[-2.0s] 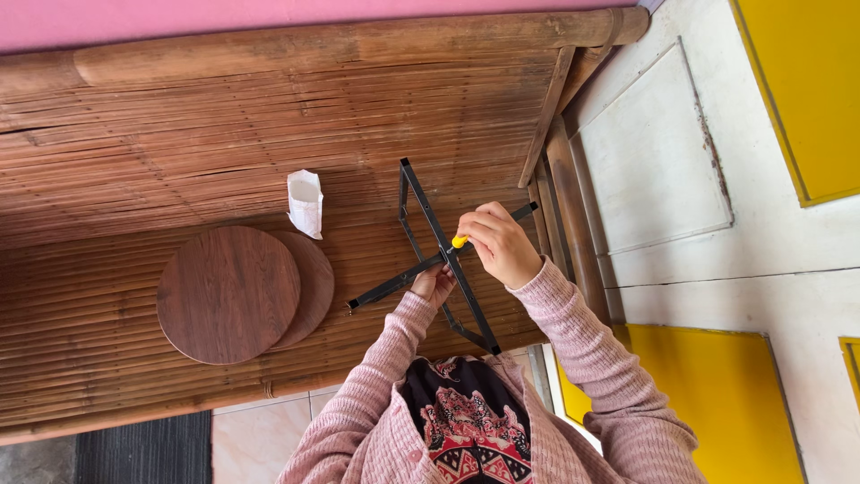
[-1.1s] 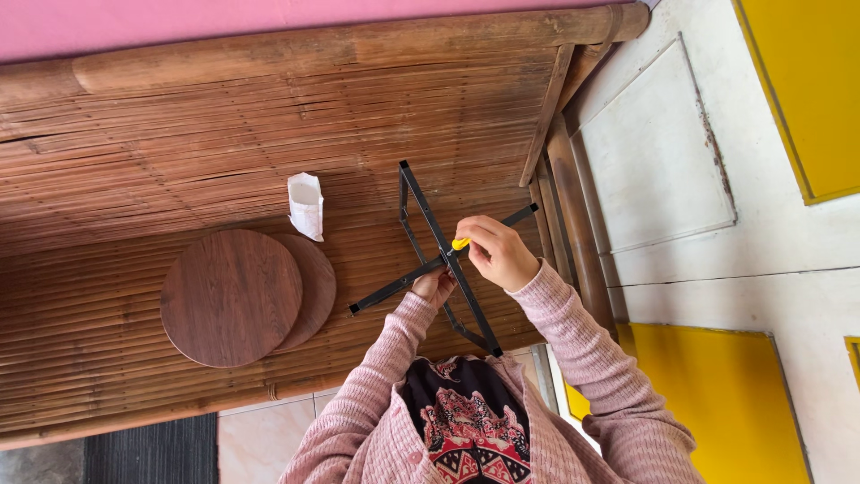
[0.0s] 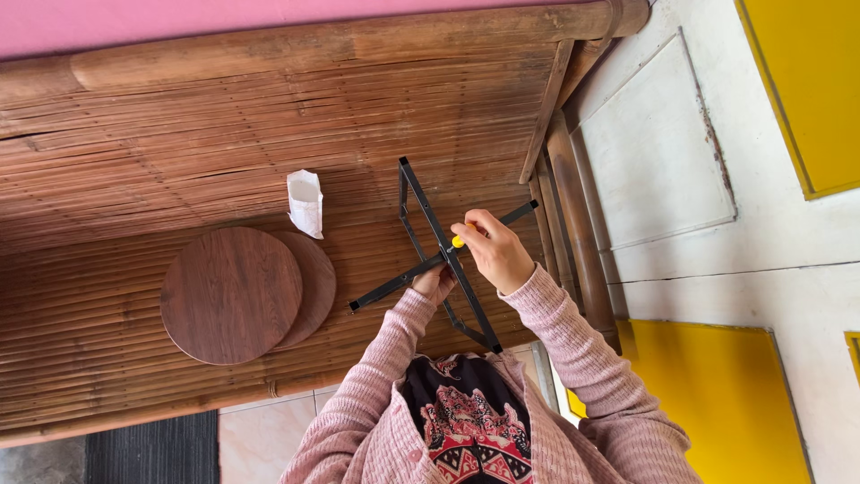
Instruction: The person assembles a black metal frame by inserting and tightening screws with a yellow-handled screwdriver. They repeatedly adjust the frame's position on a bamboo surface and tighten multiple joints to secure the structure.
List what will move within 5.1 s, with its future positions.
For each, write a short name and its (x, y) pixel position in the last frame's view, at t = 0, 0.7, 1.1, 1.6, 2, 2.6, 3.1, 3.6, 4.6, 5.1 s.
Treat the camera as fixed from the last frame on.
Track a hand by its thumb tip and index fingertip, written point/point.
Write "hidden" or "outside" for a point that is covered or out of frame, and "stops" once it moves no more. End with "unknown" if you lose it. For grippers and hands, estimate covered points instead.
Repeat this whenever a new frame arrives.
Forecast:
yellow-handled screwdriver: (458, 241) (465, 238) (466, 255) (455, 258) (453, 252) (461, 247) (461, 248) (463, 254) (324, 347) (363, 364)
small dark screw: hidden hidden hidden hidden hidden hidden hidden (441, 255) (297, 341) (322, 344)
left hand: (446, 256)/(451, 258) (444, 260)/(446, 262) (441, 270)/(447, 269) (447, 283)/(447, 282) (435, 267)/(433, 259) (439, 259)/(437, 260) (440, 252)/(434, 252) (440, 258)/(437, 255) (303, 337)/(302, 336) (334, 348)/(337, 350)
right hand: (462, 237)/(457, 225) (458, 241)/(460, 216) (452, 255)/(456, 250) (448, 262)/(456, 252) (445, 256)/(451, 252) (446, 253)/(446, 250) (448, 254)/(447, 247) (445, 257)/(447, 256) (313, 352)/(308, 339) (347, 366)/(347, 363)

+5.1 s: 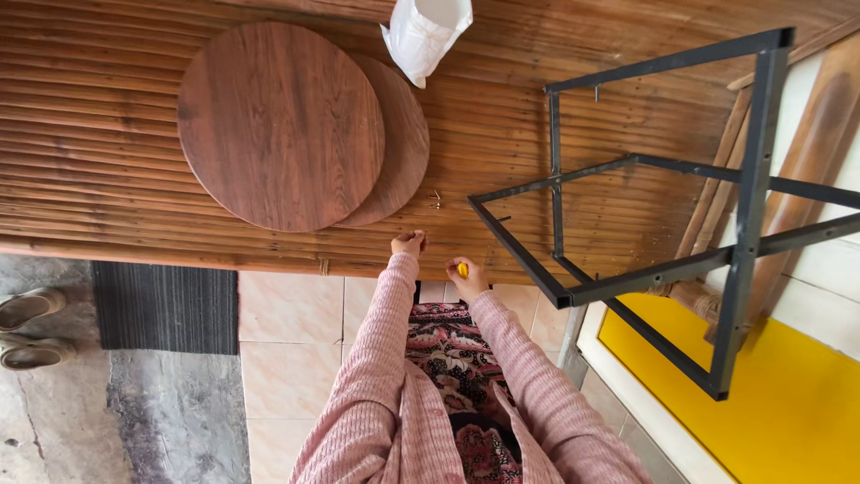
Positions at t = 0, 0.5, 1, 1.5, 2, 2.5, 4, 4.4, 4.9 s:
yellow-handled screwdriver: (462, 270) (464, 260) (509, 272) (706, 419) (717, 357) (758, 377) (783, 295) (743, 211) (739, 176)
black metal frame: (652, 215) (652, 215) (652, 215) (692, 257) (666, 229) (685, 236) (645, 240) (670, 237) (634, 208)
left hand: (423, 227)/(426, 230) (422, 222)/(427, 224) (438, 229)/(446, 239) (603, 350)/(603, 334) (610, 292)/(587, 278) (641, 299)/(614, 283) (555, 171)/(559, 115) (618, 412)/(608, 367) (555, 335)/(554, 306)
right hand: (444, 266)/(444, 261) (447, 258)/(447, 252) (492, 263)/(497, 263) (688, 394)/(718, 396) (699, 343)/(723, 349) (716, 363)/(757, 350) (768, 281)/(787, 268) (737, 201)/(744, 211) (730, 171)/(740, 176)

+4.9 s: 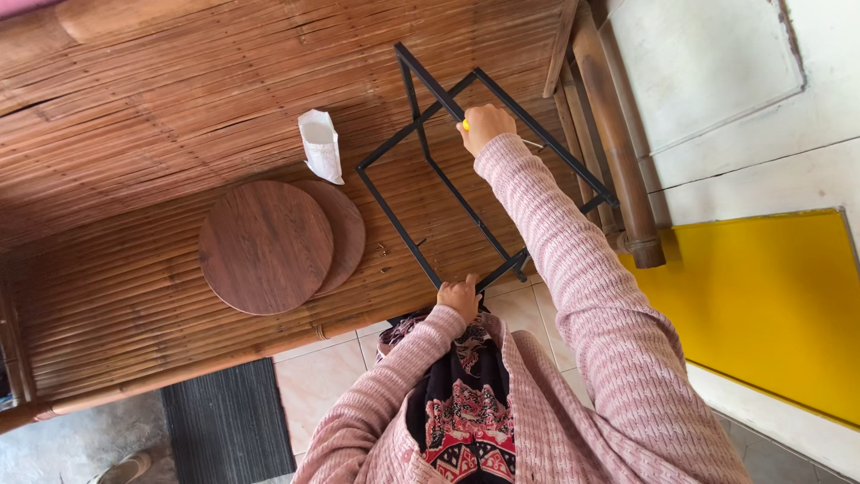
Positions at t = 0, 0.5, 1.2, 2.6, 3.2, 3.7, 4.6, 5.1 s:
yellow-handled screwdriver: (468, 126) (472, 129) (561, 188) (548, 226) (560, 189) (541, 189) (538, 189) (527, 192)
black metal frame: (470, 181) (476, 192) (475, 178) (492, 190) (489, 198) (492, 201) stops
left hand: (481, 295)/(470, 275) (483, 292)/(467, 294) (462, 247)/(452, 248) (456, 240)/(456, 253) (442, 205)/(452, 204) (482, 204)/(493, 202) (494, 202)/(499, 204) (496, 202)/(495, 201)
right hand: (459, 126)/(471, 126) (478, 142)/(481, 137) (531, 173)/(556, 156) (540, 226)/(546, 213) (553, 187)/(563, 179) (534, 188)/(548, 181) (526, 187)/(543, 184) (521, 194)/(527, 186)

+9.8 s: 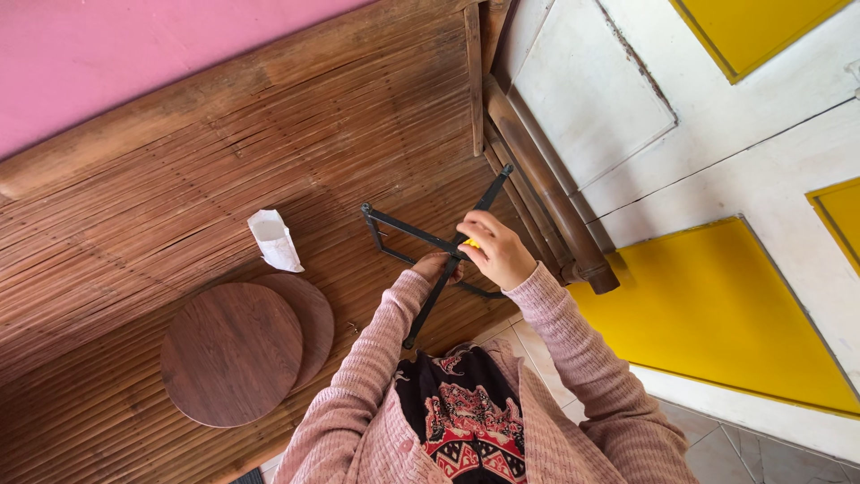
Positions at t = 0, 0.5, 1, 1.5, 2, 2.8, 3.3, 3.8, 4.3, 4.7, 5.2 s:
left hand: (452, 251)/(457, 261) (453, 251)/(457, 262) (451, 249)/(457, 259) (453, 253)/(457, 258) (451, 250)/(457, 256) (450, 251)/(453, 256) (450, 249)/(456, 257) (441, 249)/(449, 259) (435, 246)/(439, 255) (438, 248)/(443, 252) (448, 258)/(447, 261)
right hand: (459, 247)/(465, 232) (469, 238)/(468, 227) (465, 240)/(470, 235) (475, 234)/(470, 225) (472, 238)/(473, 231) (477, 231)/(471, 224) (474, 235)/(472, 225) (471, 240)/(470, 236) (485, 217)/(471, 207) (460, 243)/(456, 236) (453, 244)/(458, 243)

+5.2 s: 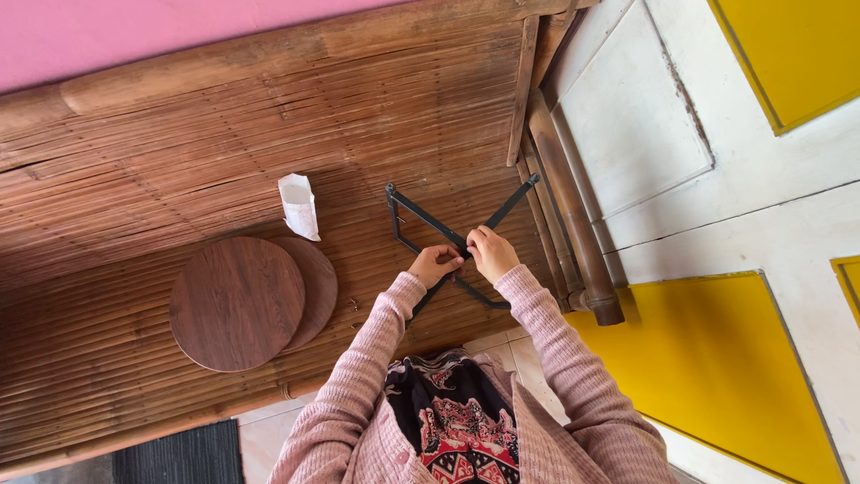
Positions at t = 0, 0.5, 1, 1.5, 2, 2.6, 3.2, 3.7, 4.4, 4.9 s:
yellow-handled screwdriver: hidden hidden hidden (451, 269) (349, 317) (388, 360) (374, 340) hidden hidden (374, 354)
small dark screw: hidden hidden (478, 244) (421, 267) (325, 313) (369, 337) (352, 336) (355, 338) (356, 339) (365, 331)
left hand: (461, 260)/(460, 262) (461, 259)/(461, 264) (461, 261)/(462, 266) (426, 272)/(430, 275) (327, 312)/(330, 313) (355, 343)/(357, 346) (352, 342)/(352, 344) (354, 343)/(353, 343) (356, 343)/(355, 343) (353, 348)/(350, 349)
right hand: (469, 246)/(475, 246) (471, 245)/(476, 246) (480, 241)/(485, 240) (426, 268)/(430, 262) (330, 316)/(333, 309) (369, 335)/(370, 334) (357, 338)/(358, 335) (354, 337)/(356, 334) (353, 334)/(360, 336) (373, 327)/(375, 324)

